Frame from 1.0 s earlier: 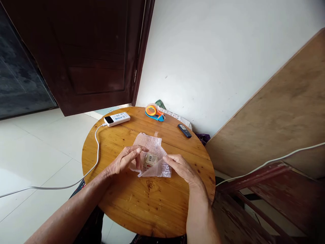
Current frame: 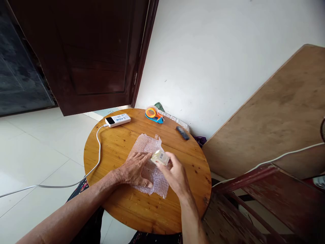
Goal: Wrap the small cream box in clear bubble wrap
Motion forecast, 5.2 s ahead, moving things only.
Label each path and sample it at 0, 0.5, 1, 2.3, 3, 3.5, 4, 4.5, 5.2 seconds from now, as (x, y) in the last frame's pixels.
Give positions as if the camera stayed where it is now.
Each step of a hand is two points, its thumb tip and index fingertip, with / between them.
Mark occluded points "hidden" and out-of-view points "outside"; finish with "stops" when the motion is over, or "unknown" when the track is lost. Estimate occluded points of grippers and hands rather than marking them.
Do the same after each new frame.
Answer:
small cream box: (160, 159) (190, 164) (171, 152) (190, 172) stops
left hand: (151, 187)/(154, 153) (149, 191)/(156, 161) (147, 194)/(156, 162) (151, 192)/(156, 163) (145, 168)/(143, 151) (147, 175)/(150, 158) (148, 181)/(147, 158) (147, 171)/(145, 155) (137, 157)/(137, 150)
right hand: (159, 162)/(161, 154) (186, 165)/(195, 159) (175, 161)/(179, 151) (159, 158)/(156, 152) (162, 157)/(162, 151) (161, 157)/(160, 153) (163, 157)/(161, 153) (167, 157)/(164, 151) (169, 159)/(164, 151)

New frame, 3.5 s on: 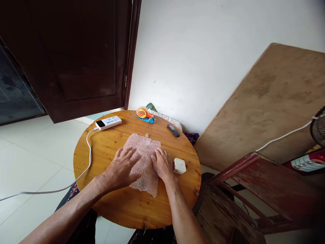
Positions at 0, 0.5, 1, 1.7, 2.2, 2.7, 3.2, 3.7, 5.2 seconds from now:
clear bubble wrap sheet: (142, 164) (141, 164) (141, 164) (141, 164) (141, 163) (140, 163) (140, 163) (140, 163) (138, 158)
small cream box: (179, 166) (179, 166) (179, 166) (179, 166) (179, 166) (179, 166) (178, 166) (141, 156) (141, 157)
left hand: (138, 173)/(142, 157) (140, 180)/(139, 157) (139, 169)/(137, 155) (129, 157)/(129, 150) (130, 159)/(132, 153) (128, 157)/(132, 150) (136, 163)/(135, 154) (129, 155)/(133, 150) (123, 177)/(130, 166)
right hand: (153, 155)/(152, 151) (154, 155)/(153, 151) (158, 154)/(156, 149) (161, 156)/(156, 149) (147, 173)/(145, 155) (156, 154)/(152, 150) (176, 163)/(181, 158) (143, 159)/(137, 147) (142, 163)/(139, 151)

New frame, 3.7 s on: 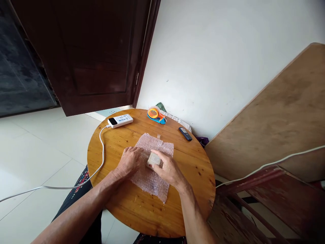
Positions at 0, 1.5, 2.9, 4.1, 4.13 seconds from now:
clear bubble wrap sheet: (152, 167) (150, 161) (153, 158) (155, 154) (155, 154)
left hand: (139, 156)/(144, 151) (133, 179)/(142, 169) (145, 158)/(146, 157) stops
right hand: (155, 163)/(149, 150) (153, 166)/(151, 154) (161, 158)/(163, 162) (151, 164)/(149, 160) (151, 164)/(149, 159)

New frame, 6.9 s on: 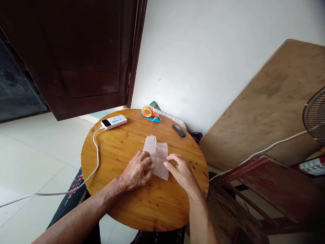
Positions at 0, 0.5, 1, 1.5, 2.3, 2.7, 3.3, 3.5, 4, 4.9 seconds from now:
clear bubble wrap sheet: (156, 157) (154, 157) (153, 155) (153, 154) stops
left hand: (148, 170)/(152, 167) (149, 170)/(152, 168) (149, 170)/(152, 169) (150, 170)/(154, 168) (148, 170)/(154, 171) (147, 164)/(151, 164) (149, 163)/(151, 163) (149, 163)/(151, 164) (150, 163)/(152, 163) (151, 163)/(157, 162)
right hand: (166, 162)/(165, 160) (159, 161)/(161, 165) unknown

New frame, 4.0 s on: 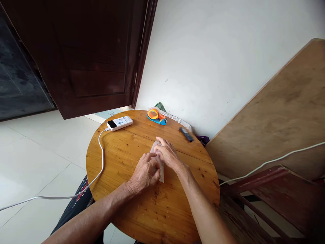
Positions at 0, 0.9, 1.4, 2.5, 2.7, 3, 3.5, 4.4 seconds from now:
clear bubble wrap sheet: (158, 160) (157, 159) (157, 157) (158, 157) (158, 160) (156, 167) (154, 172) (152, 165)
left hand: (156, 169)/(159, 169) (158, 169)/(164, 169) (157, 171)/(162, 171) (155, 170)/(161, 164) (155, 169)/(156, 161) (154, 169)/(152, 152) (149, 179)/(157, 165) (150, 167)/(148, 155)
right hand: (158, 152)/(154, 153) (158, 147)/(159, 147) (158, 145)/(159, 141) (161, 143)/(161, 135) (162, 148)/(161, 139) (162, 163)/(161, 152) (160, 174)/(160, 163) (155, 159)/(155, 147)

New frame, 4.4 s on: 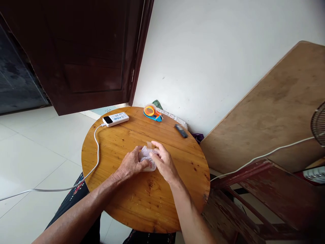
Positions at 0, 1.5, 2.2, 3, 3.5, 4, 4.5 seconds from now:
left hand: (146, 161)/(144, 150) (145, 160)/(147, 158) (145, 158)/(145, 158) (144, 158)/(143, 155) (147, 161)/(151, 151) (144, 162)/(148, 147) (144, 161)/(148, 154)
right hand: (150, 153)/(150, 142) (148, 150)/(149, 143) (150, 152)/(147, 151) (144, 166)/(144, 153) (151, 156)/(148, 152) (151, 150)/(150, 155) (151, 150)/(150, 155)

